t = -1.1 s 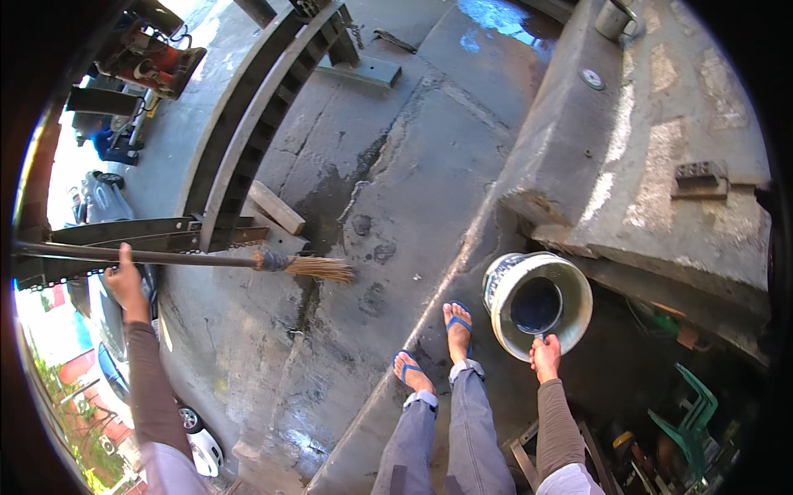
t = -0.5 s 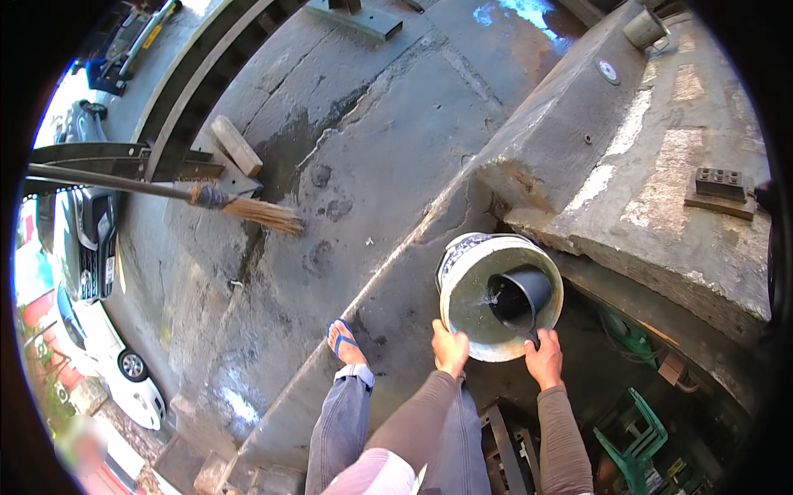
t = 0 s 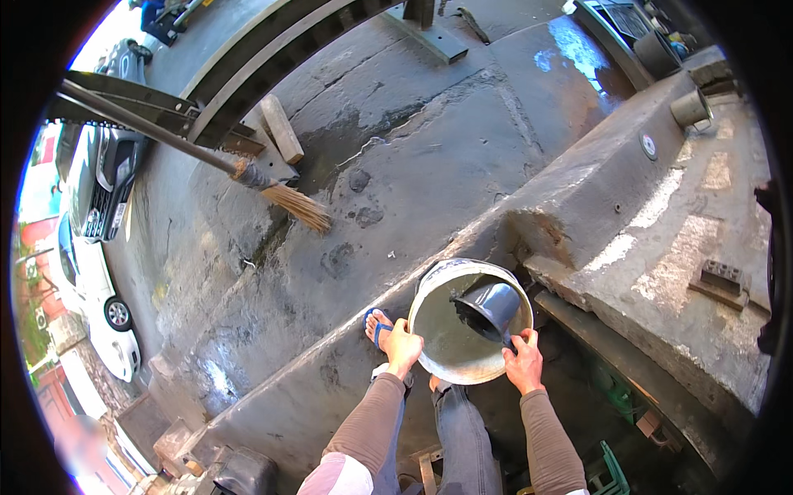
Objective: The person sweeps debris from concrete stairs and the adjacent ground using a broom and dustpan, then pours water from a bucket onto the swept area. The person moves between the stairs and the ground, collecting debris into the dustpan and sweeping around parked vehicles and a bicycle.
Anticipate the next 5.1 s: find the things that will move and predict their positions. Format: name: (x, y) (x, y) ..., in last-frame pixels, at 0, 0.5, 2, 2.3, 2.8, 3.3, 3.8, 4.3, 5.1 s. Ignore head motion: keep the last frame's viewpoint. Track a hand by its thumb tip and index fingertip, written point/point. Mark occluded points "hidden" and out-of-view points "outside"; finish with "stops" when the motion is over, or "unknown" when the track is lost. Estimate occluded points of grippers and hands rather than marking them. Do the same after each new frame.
white plastic bucket: (468, 321) (417, 288) (410, 313) (405, 323) (409, 323) (422, 354) (434, 347) (416, 365) (436, 349)
black water dipper: (488, 308) (435, 273) (546, 203) (435, 316) (415, 320) (433, 326) (464, 209) (373, 222) (441, 331)
left hand: (419, 342)/(410, 330) (407, 347)/(391, 329) (414, 369)/(403, 357) (412, 375)/(398, 356) (412, 376)/(401, 361) (435, 395)/(424, 381) (451, 403)/(435, 400) (344, 435)/(338, 424) (133, 182)/(129, 169)
right hand: (505, 352)/(511, 340) (476, 293)/(475, 279) (582, 260)/(577, 254) (478, 364)/(475, 344) (439, 347)/(447, 338) (490, 348)/(489, 353) (509, 253)/(510, 261) (378, 305)/(383, 276) (443, 393)/(467, 379)

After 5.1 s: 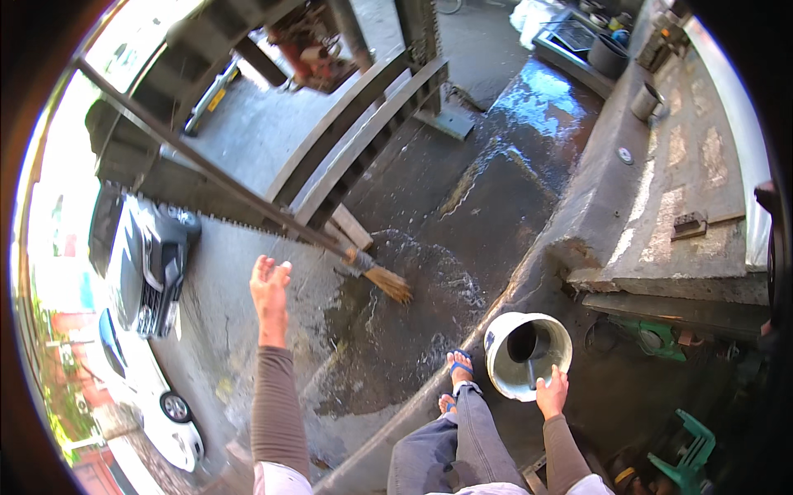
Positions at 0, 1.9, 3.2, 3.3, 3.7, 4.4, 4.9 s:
long-handled stick broom: (248, 198) (388, 321) (407, 293) (377, 298) (398, 281) (444, 244) (444, 233)
left hand: (287, 267)/(266, 258) (379, 355)/(374, 342) (401, 317)/(402, 310) (387, 320)/(398, 308) (401, 268)/(397, 277) (447, 247)/(444, 256) (450, 235)/(449, 237)
right hand: (541, 383)/(555, 368) (333, 422)/(341, 421) (366, 402)/(376, 398) (363, 408)/(371, 408) (409, 353)/(420, 344) (476, 329)/(487, 316) (488, 315)/(497, 299)

